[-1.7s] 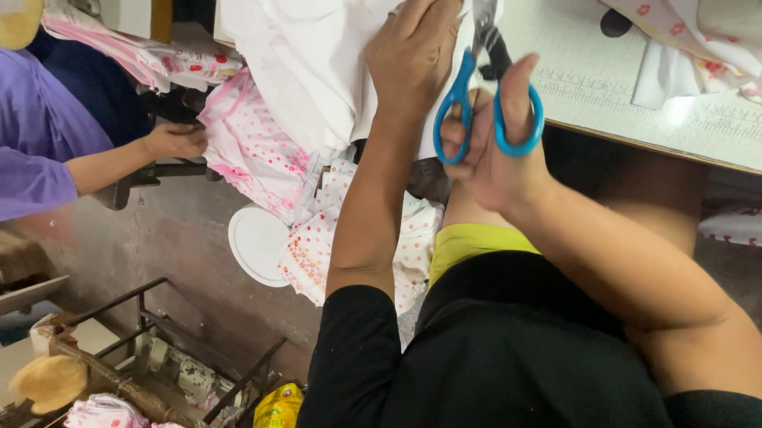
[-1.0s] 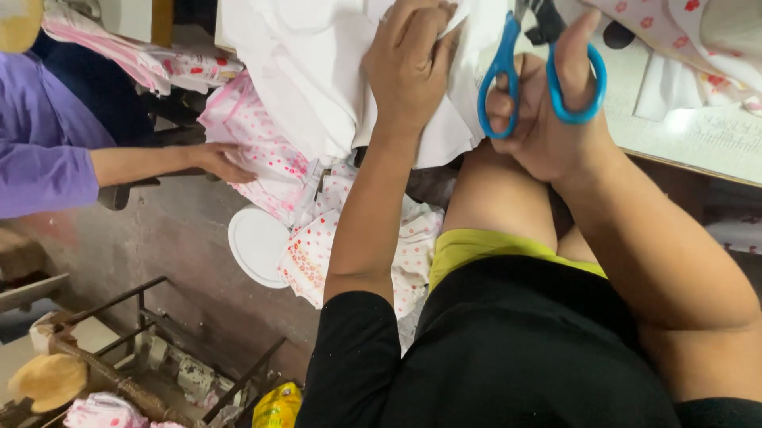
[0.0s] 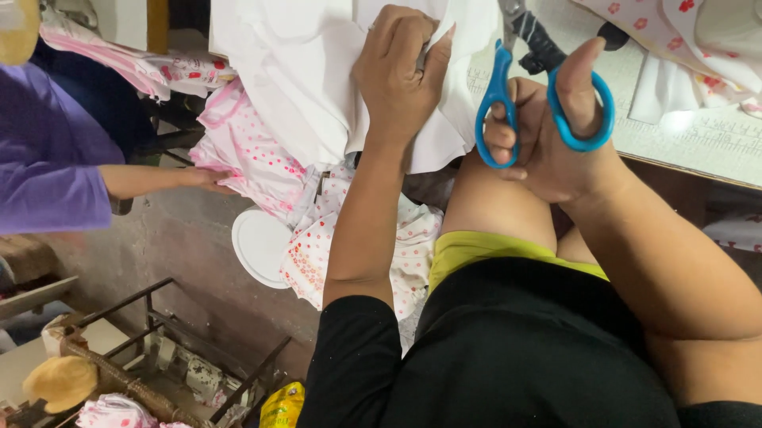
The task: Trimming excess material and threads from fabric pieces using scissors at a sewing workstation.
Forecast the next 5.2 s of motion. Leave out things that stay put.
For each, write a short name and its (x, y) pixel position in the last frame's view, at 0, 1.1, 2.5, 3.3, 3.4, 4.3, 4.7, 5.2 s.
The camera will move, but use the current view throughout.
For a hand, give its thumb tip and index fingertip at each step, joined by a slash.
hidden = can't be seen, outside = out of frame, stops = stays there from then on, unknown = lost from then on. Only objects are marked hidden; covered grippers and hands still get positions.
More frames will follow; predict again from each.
blue-handled scissors: (527, 42) (699, 14) (673, 201) outside (759, 208) (673, 210) (686, 232) (675, 223)
stack of white fabric pieces: (343, 62) (349, 43) (363, 69) stops
left hand: (445, 24)/(427, 44) (410, 5)/(392, 14) (643, 253)/(651, 212) (411, 194)/(409, 183) (533, 234)/(546, 220) (602, 245)/(631, 198) (621, 237)/(645, 206) (616, 239)/(636, 223)
right hand: (604, 47)/(506, 117) outside/(634, 75) (742, 280)/(638, 216) outside/(711, 275) outside/(692, 269) (655, 262)/(640, 228) (640, 286)/(631, 262) (624, 270)/(607, 236)

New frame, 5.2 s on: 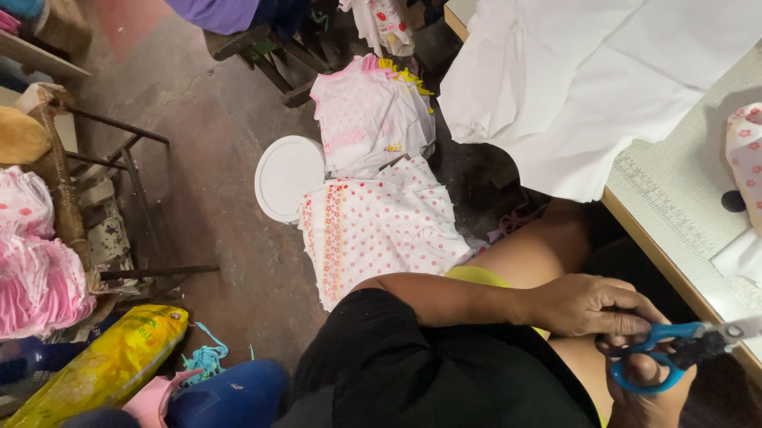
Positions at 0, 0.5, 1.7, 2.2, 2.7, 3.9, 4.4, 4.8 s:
blue-handled scissors: (700, 342) (707, 339) (719, 350) (686, 320) (657, 313) (659, 316) (630, 313) (686, 329)
left hand: (645, 329)/(666, 328) (643, 333)/(662, 328) (597, 205)/(614, 194) (528, 15)/outside (539, 12)/outside outside (493, 20)/(466, 2) (500, 11)/outside
right hand: (637, 355)/(631, 328) (647, 366)/(627, 325) (677, 406)/(640, 353) (658, 370)/(631, 336) (633, 358)/(610, 330) (636, 365)/(609, 341) (587, 346)/(607, 313) (639, 330)/(744, 363)

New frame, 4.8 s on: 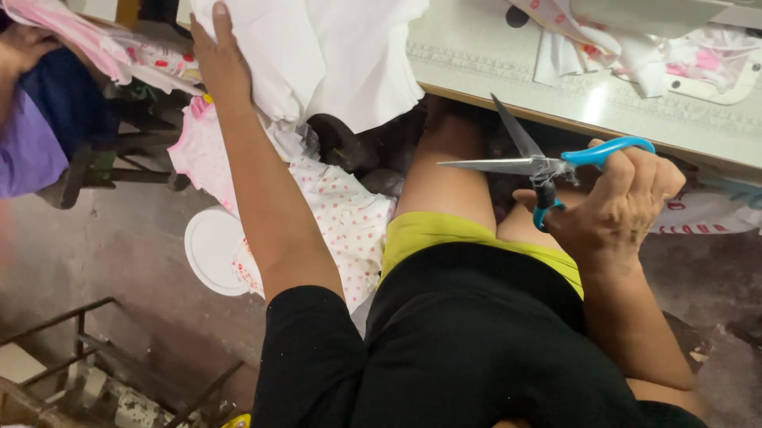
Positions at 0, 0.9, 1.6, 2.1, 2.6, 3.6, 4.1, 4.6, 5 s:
blue-handled scissors: (545, 169) (756, 17) (751, 11) (732, 19) (729, 21) (717, 73) (696, 99) (686, 99) (688, 92)
left hand: (216, 8)/(188, 13) outside/(204, 8) (558, 29)/(573, 16) (657, 84)/(669, 80) (683, 124)/(683, 86) (711, 94)/(753, 54) outside (669, 51)/(703, 30) (647, 24)/outside
right hand: (515, 198)/(602, 163) outside outside (738, 72)/outside (758, 72)/outside outside/(633, 142) (756, 158)/(650, 136) (750, 160)/(628, 157) (743, 157)/(633, 137)

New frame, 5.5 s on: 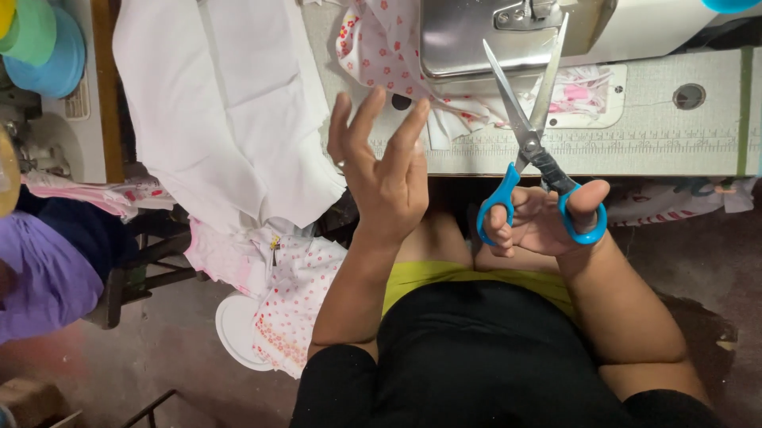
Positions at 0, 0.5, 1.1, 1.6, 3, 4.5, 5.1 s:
blue-handled scissors: (531, 146) (520, 151) (514, 153) (520, 142) (582, 74) (563, 113) (403, 190)
stack of white fabric pieces: (226, 107) (226, 107) (226, 107) (226, 107) (226, 107) (226, 107) (229, 145)
left hand: (406, 135)/(424, 108) (445, 266)/(452, 251) outside outside (563, 82)/(580, 47) (407, 32)/outside (300, 138)/(296, 134)
right hand: (600, 188)/(510, 197) (595, 197)/(486, 226) (581, 194)/(478, 223) (580, 189)/(480, 198) (654, 130)/(540, 148) (644, 159)/(573, 178) (452, 216)/(424, 240)

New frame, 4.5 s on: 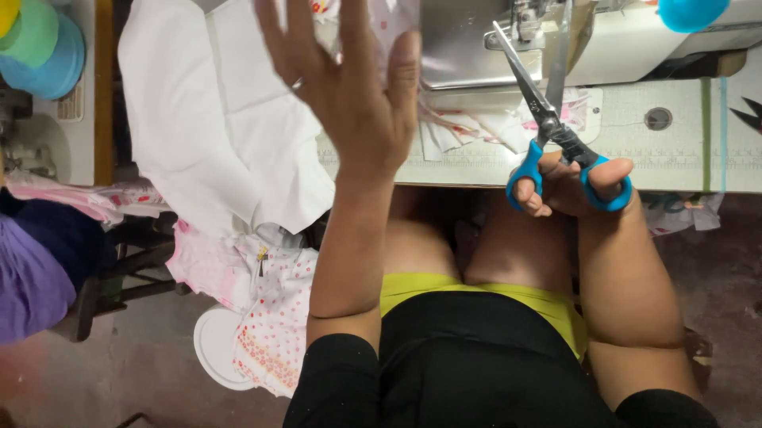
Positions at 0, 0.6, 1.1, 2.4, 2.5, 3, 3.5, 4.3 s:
blue-handled scissors: (550, 126) (398, 198) (380, 201) (294, 96) (294, 99) (301, 37) (337, 79) (359, 71)
stack of white fabric pieces: (224, 113) (221, 149) (222, 165) (210, 150) (209, 145) (201, 123) (209, 133) (235, 136)
left hand: (414, 41)/outside (300, 143)/(296, 139) (290, 146)/(291, 149) (300, 133)/(278, 124) (297, 128)/(283, 127) (300, 136)/(287, 134) (295, 134)/(290, 135) (188, 148)/(187, 142)
right hand: (623, 168)/(560, 186) (445, 223)/(416, 248) (412, 217)/(389, 252) (325, 91)/(303, 151) (329, 96)/(306, 158) (287, 15)/(283, 42) (340, 114)/(345, 128) (365, 119)/(352, 129)

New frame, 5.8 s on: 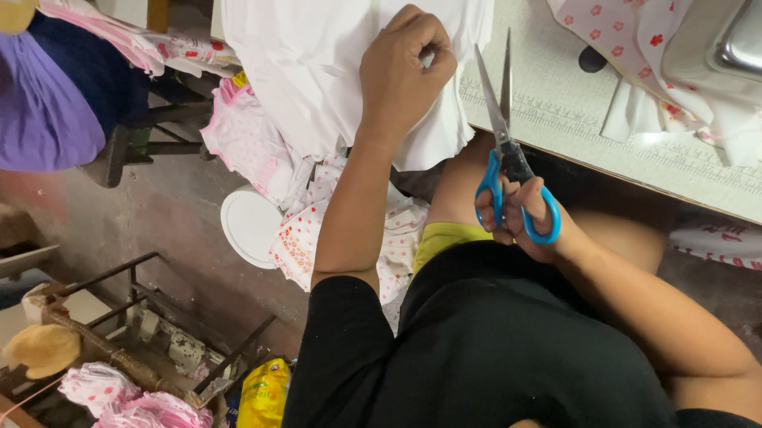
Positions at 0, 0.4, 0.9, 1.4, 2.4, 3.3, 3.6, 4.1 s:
blue-handled scissors: (504, 140) (502, 148) (503, 138) (541, 3) (586, 45) (606, 49) (605, 48) (583, 56)
stack of white fabric pieces: (348, 53) (348, 55) (347, 53) (350, 46) (347, 56) (366, 53) (355, 58) (357, 45)
left hand: (435, 56)/(437, 60) (442, 58)/(445, 58) (429, 54)/(430, 57) (426, 62)/(430, 59) (435, 58)/(434, 52) (310, 46)/(308, 48) (387, 56)/(391, 39) (443, 67)/(440, 58)
right hand: (541, 186)/(482, 205) (543, 193)/(480, 212) (539, 187)/(477, 204) outside (601, 99)/(530, 95) (624, 112)/(538, 95) (626, 116)/(539, 97) (578, 133)/(528, 104)

